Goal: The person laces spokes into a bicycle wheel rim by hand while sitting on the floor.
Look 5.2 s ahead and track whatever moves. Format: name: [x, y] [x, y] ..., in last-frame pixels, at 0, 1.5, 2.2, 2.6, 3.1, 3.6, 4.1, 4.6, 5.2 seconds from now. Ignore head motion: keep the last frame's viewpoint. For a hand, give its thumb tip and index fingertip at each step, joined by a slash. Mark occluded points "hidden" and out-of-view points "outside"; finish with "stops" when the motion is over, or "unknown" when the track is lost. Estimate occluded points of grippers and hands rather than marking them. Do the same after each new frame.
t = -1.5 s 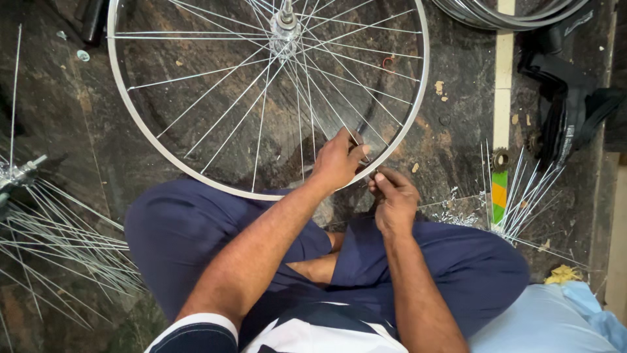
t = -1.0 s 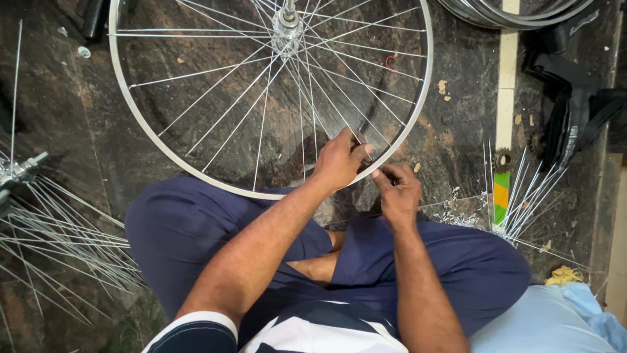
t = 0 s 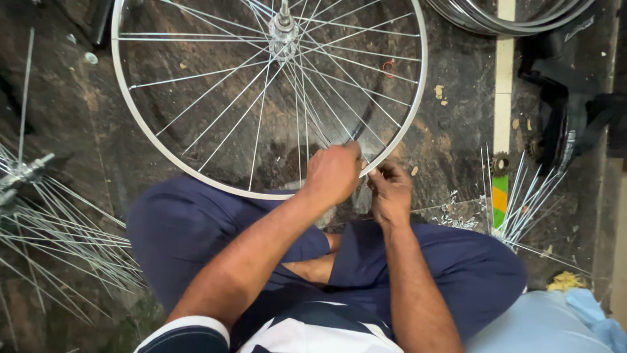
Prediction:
silver spoked bicycle wheel: [277, 47] [289, 50] [288, 52] [288, 52] [288, 55] [287, 47] [272, 39] [268, 42] [273, 46]
left hand: [362, 163]/[352, 159] [364, 167]/[364, 160] [364, 168]/[367, 160] [366, 164]/[357, 159] [362, 166]/[354, 161] [323, 161]/[306, 139] [348, 148]/[334, 141] [356, 146]/[345, 143] [358, 147]/[344, 146]
right hand: [370, 169]/[374, 164] [363, 169]/[367, 163] [363, 170]/[366, 164] [362, 174]/[366, 168] [376, 183]/[370, 167] [375, 174]/[368, 164] [372, 174]/[371, 167] [380, 170]/[379, 167] [362, 173]/[367, 167]

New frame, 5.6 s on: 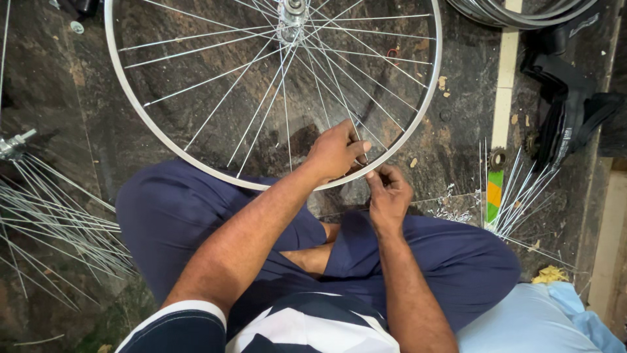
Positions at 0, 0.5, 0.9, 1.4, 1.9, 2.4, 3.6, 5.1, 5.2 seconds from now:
silver spoked bicycle wheel: [283, 35] [284, 26] [284, 24] [291, 25] [293, 37] [302, 26] [300, 31] [286, 28] [286, 29]
left hand: [367, 145]/[352, 145] [368, 143]/[355, 142] [365, 153]/[361, 138] [360, 154]/[346, 143] [370, 161]/[370, 152] [379, 147]/[378, 141] [384, 140]/[378, 139] [316, 55]/[307, 56] [316, 39]/[315, 39]
right hand: [369, 171]/[371, 169] [368, 165]/[377, 165] [364, 165]/[370, 159] [363, 162]/[369, 154] [369, 161]/[373, 154] [371, 155]/[377, 149] [382, 152]/[374, 146] [378, 144]/[367, 145] [379, 145]/[368, 146]

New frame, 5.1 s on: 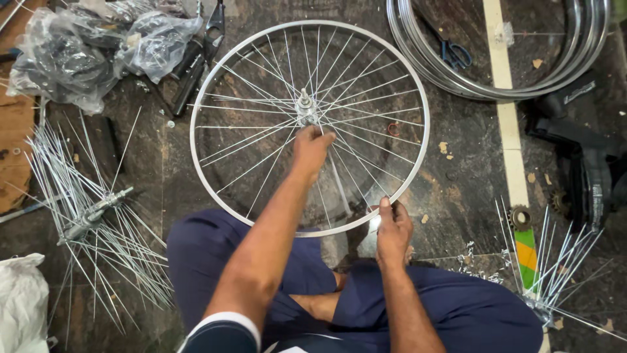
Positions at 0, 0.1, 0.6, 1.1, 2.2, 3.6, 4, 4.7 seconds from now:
left hand: [332, 137]/[326, 139] [332, 127]/[332, 127] [305, 164]/[301, 160] [285, 177]/[277, 176] [352, 211]/[340, 201] [371, 192]/[364, 188] stops

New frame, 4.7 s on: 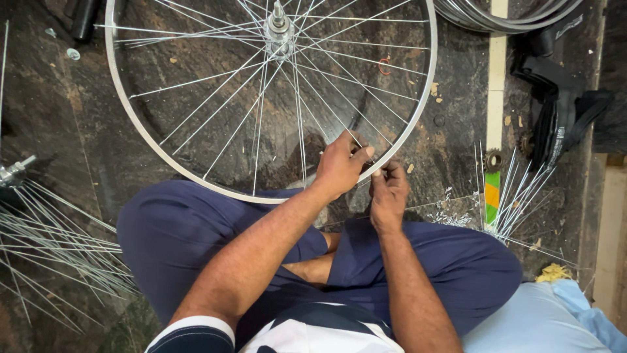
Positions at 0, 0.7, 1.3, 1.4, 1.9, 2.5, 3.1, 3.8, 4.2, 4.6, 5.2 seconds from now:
silver spoked bicycle wheel: [277, 49] [284, 42] [290, 49] [293, 52] [297, 49] [293, 47] [294, 44] [292, 32] [277, 41] [271, 40] [269, 45]
left hand: [370, 150]/[360, 144] [368, 164]/[361, 157] [369, 159]/[362, 154] [371, 165]/[371, 156] [371, 166]/[369, 154] [372, 154]/[364, 150] [373, 155]/[370, 150] [336, 151]/[326, 146] [353, 148]/[344, 142] [354, 141]/[344, 139] [353, 144]/[342, 144]

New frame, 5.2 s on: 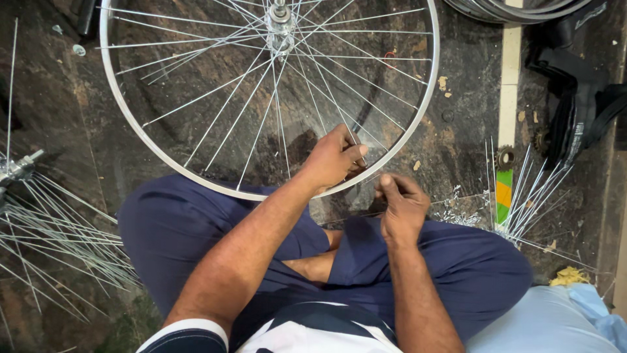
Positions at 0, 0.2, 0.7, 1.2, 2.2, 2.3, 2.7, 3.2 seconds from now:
silver spoked bicycle wheel: [276, 46] [276, 49] [276, 49] [275, 48] [282, 45] [283, 50] [280, 64] [281, 63]
left hand: [365, 148]/[354, 149] [365, 150]/[354, 151] [365, 149]/[353, 149] [365, 147]/[352, 148] [362, 172]/[356, 157] [362, 170]/[356, 159] [374, 172]/[378, 163] [377, 165]/[378, 158]
right hand: [383, 176]/[384, 175] [378, 184]/[378, 172] [367, 180]/[369, 174] [365, 174]/[370, 170] [366, 169]/[370, 161] [366, 170]/[371, 162] [382, 171]/[385, 162] [382, 167]/[384, 159]

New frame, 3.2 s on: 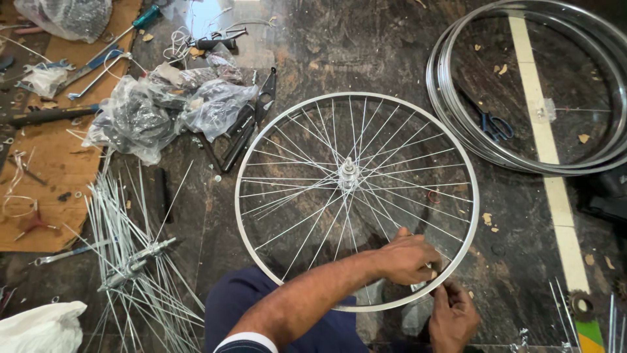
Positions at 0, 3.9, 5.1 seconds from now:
silver spoked bicycle wheel: [354, 191] [343, 191] [340, 192]
left hand: [429, 276]/[431, 271] [376, 91]/[382, 85] [408, 95]/[409, 98]

